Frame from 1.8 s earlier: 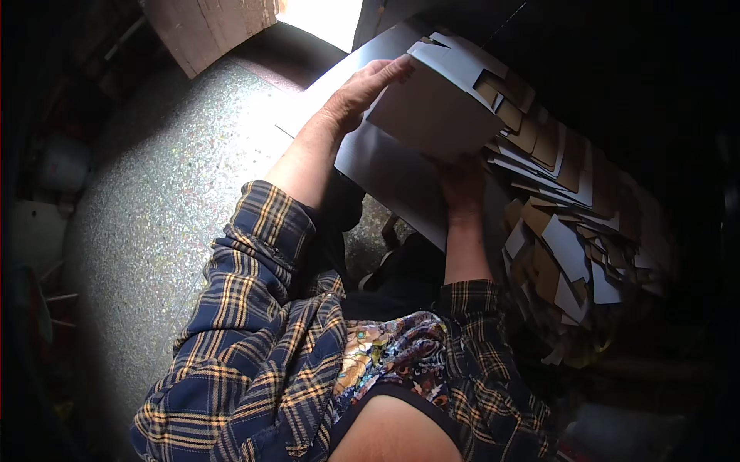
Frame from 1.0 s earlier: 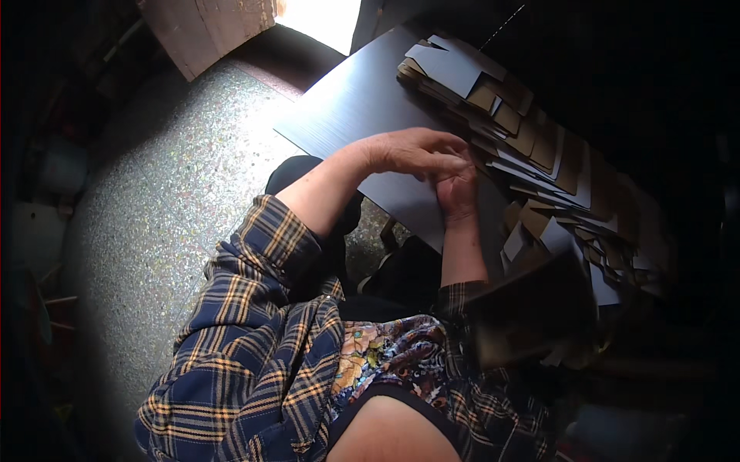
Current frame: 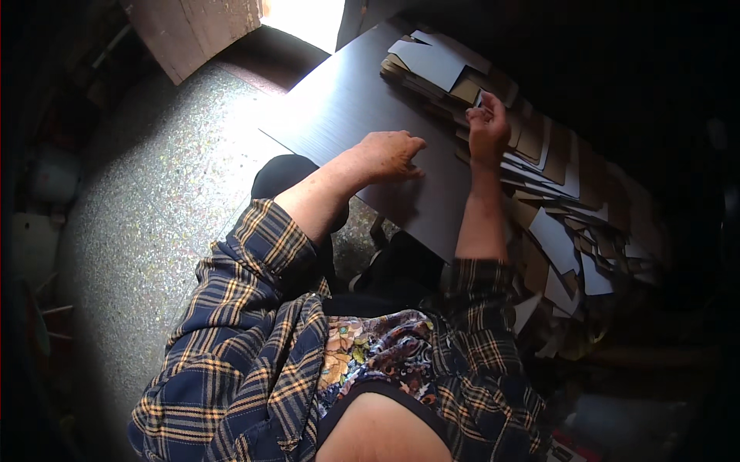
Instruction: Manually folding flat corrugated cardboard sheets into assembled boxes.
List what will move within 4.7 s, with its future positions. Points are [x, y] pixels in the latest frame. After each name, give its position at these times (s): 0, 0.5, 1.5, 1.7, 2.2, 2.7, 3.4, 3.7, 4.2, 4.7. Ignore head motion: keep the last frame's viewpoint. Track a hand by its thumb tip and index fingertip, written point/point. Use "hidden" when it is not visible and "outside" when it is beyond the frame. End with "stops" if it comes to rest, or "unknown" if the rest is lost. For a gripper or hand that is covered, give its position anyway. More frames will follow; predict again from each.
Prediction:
white folding cardboard box blank: [431, 62] [424, 52] [432, 112] [451, 129] [489, 145] [465, 150] [485, 179] [486, 187] [469, 183] [465, 169]
left hand: [418, 172]/[420, 144] [418, 165]/[417, 140] [410, 87]/[405, 98] [422, 100]/[421, 101] [447, 130]/[451, 134] [439, 122]/[425, 120] [440, 140]/[474, 121] [435, 146]/[479, 138] [448, 173]/[476, 142] [450, 158]/[476, 131]
right hand: [470, 106]/[480, 93] [428, 85]/[453, 65] [453, 163]/[451, 150] [444, 182]/[457, 157] [504, 168]/[488, 147] [503, 177]/[488, 159] [503, 185]/[500, 165] [527, 189]/[508, 168] [514, 180]/[496, 158] [488, 174]/[493, 154]

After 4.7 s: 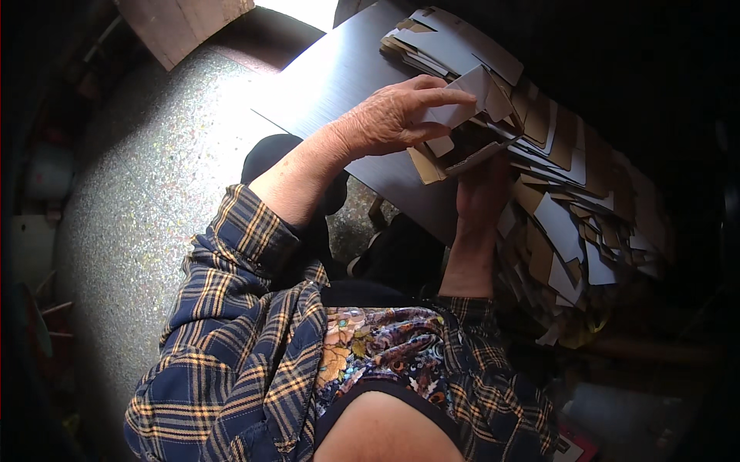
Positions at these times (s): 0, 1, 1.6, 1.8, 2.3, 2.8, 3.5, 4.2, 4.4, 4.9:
white folding cardboard box blank: [465, 127] [457, 134] [434, 175] [436, 162] [435, 141] [446, 142] [447, 133] [445, 123] [446, 124] [453, 130]
left hand: [445, 129]/[474, 101] [477, 128]/[461, 116] [427, 130]/[473, 103] [426, 122]/[460, 110] [434, 118]/[439, 94] [435, 123]/[438, 94] [435, 106]/[430, 88] [445, 98]/[438, 83] [446, 100]/[438, 84] [453, 108]/[447, 81]
right hand: [486, 148]/[492, 128] [479, 153]/[476, 131] [477, 141]/[460, 131] [470, 130]/[464, 121] [454, 190]/[467, 123] [452, 142]/[503, 110] [480, 140]/[504, 108] [475, 130]/[501, 103] [480, 131]/[503, 101] [485, 143]/[511, 103]

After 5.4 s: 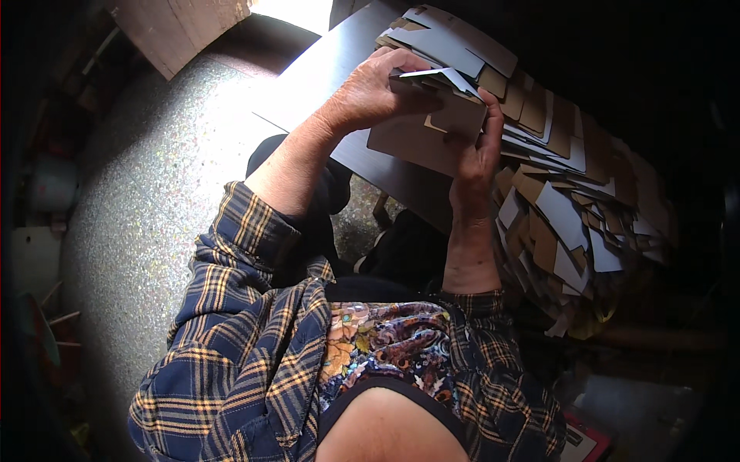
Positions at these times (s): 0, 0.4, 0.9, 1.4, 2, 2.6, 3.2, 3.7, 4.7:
white folding cardboard box blank: [428, 122] [418, 143] [387, 174] [405, 184] [415, 183] [412, 188] [413, 190] [415, 191] [421, 179]
left hand: [429, 102]/[428, 71] [436, 127]/[436, 87] [399, 157]/[398, 143] [400, 152]/[394, 122] [400, 207]/[421, 181] [405, 205]/[420, 174] [408, 202]/[417, 167] [408, 204]/[420, 175] [424, 205]/[411, 116]
right hand: [456, 131]/[480, 92] [464, 145]/[462, 97] [423, 159]/[412, 154] [443, 166]/[433, 154] [445, 166]/[444, 150] [449, 157]/[441, 153] [436, 168]/[436, 166] [434, 163]/[437, 152] [439, 196]/[439, 139]

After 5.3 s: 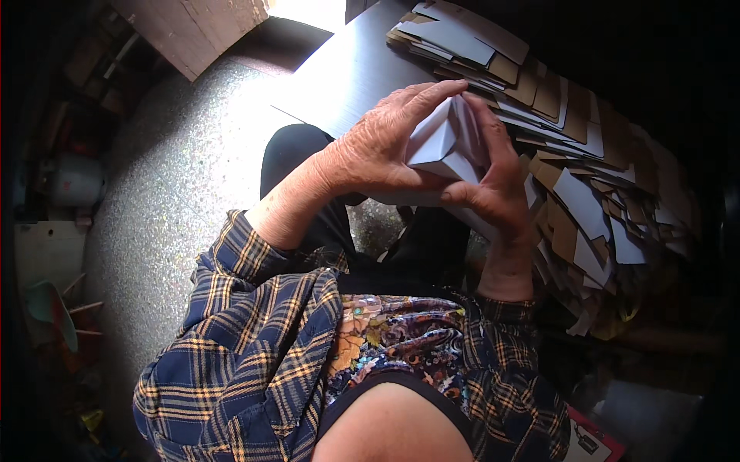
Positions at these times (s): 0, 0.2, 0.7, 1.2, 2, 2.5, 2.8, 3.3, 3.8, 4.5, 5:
white folding cardboard box blank: [439, 148] [466, 129] [470, 137] [440, 89] [459, 98] [456, 98] [450, 98] [462, 101] [454, 109] stops
left hand: [441, 184]/[462, 82] [385, 80]/[369, 31] [438, 115]/[437, 51] [394, 88]/[404, 63] [416, 109]/[421, 63] [431, 103]/[425, 79] [422, 94]/[422, 71] [438, 141]/[435, 63] [424, 143]/[431, 77] [437, 113]/[428, 65] [441, 119]/[427, 72]
right hand: [436, 201]/[472, 100] [529, 147]/[530, 111] [488, 142]/[472, 126] [485, 126]/[472, 112] [447, 145]/[503, 104] [450, 138]/[478, 102] [448, 155]/[492, 101] [471, 160]/[496, 108] [448, 164]/[486, 111] [447, 169]/[482, 115] [445, 169]/[480, 117]

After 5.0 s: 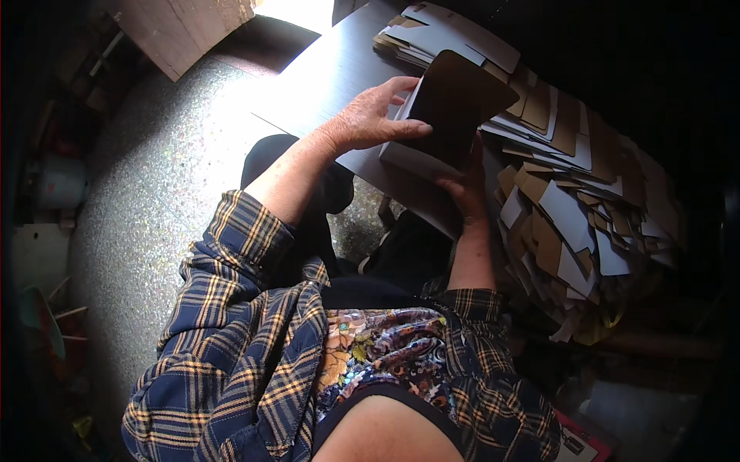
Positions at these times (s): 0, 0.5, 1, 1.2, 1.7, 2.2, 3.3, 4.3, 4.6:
left hand: [430, 131]/[417, 81] [413, 133]/[422, 90] [412, 133]/[417, 88] [413, 134]/[418, 89] [417, 136]/[420, 90] [418, 137]/[423, 86] [431, 145]/[412, 84] [402, 111]/[415, 65] [411, 108]/[420, 68]
right hand: [432, 181]/[469, 128] [429, 179]/[468, 128] [453, 159]/[491, 117] [449, 142]/[492, 114] [456, 141]/[493, 117] [444, 142]/[487, 116] [448, 131]/[487, 108] [472, 111]/[490, 92] [483, 109]/[487, 98]

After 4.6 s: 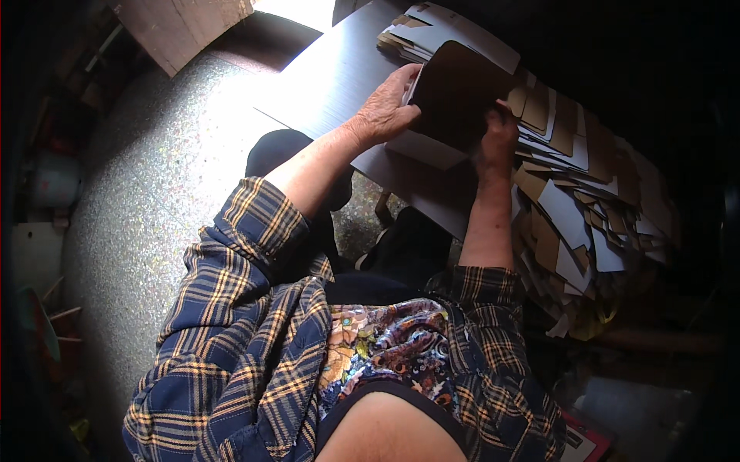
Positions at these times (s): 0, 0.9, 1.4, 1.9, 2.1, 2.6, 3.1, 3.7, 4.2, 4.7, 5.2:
white folding cardboard box blank: [449, 109] [359, 52] [392, 71] [452, 103] [435, 97] [433, 87] [452, 94] [410, 105] [373, 92] [370, 76] [359, 66]
left hand: [414, 105]/[422, 65] [270, 38]/outside [370, 64]/[363, 31] [402, 106]/[381, 61] [412, 139]/[410, 52] [399, 91]/[399, 62] [402, 105]/[408, 81] [370, 61]/[387, 66] [307, 50]/[330, 50] [304, 41]/[341, 42] [323, 37]/[348, 34]
right hand: [484, 106]/[488, 95] [375, 113]/[440, 29] [418, 98]/[456, 57] [472, 80]/[457, 68] [453, 75]/[442, 59] [432, 65]/[446, 47] [513, 99]/[504, 86] [455, 96]/[435, 84] [408, 90]/[427, 44] [406, 78]/[434, 36] [420, 82]/[435, 47]

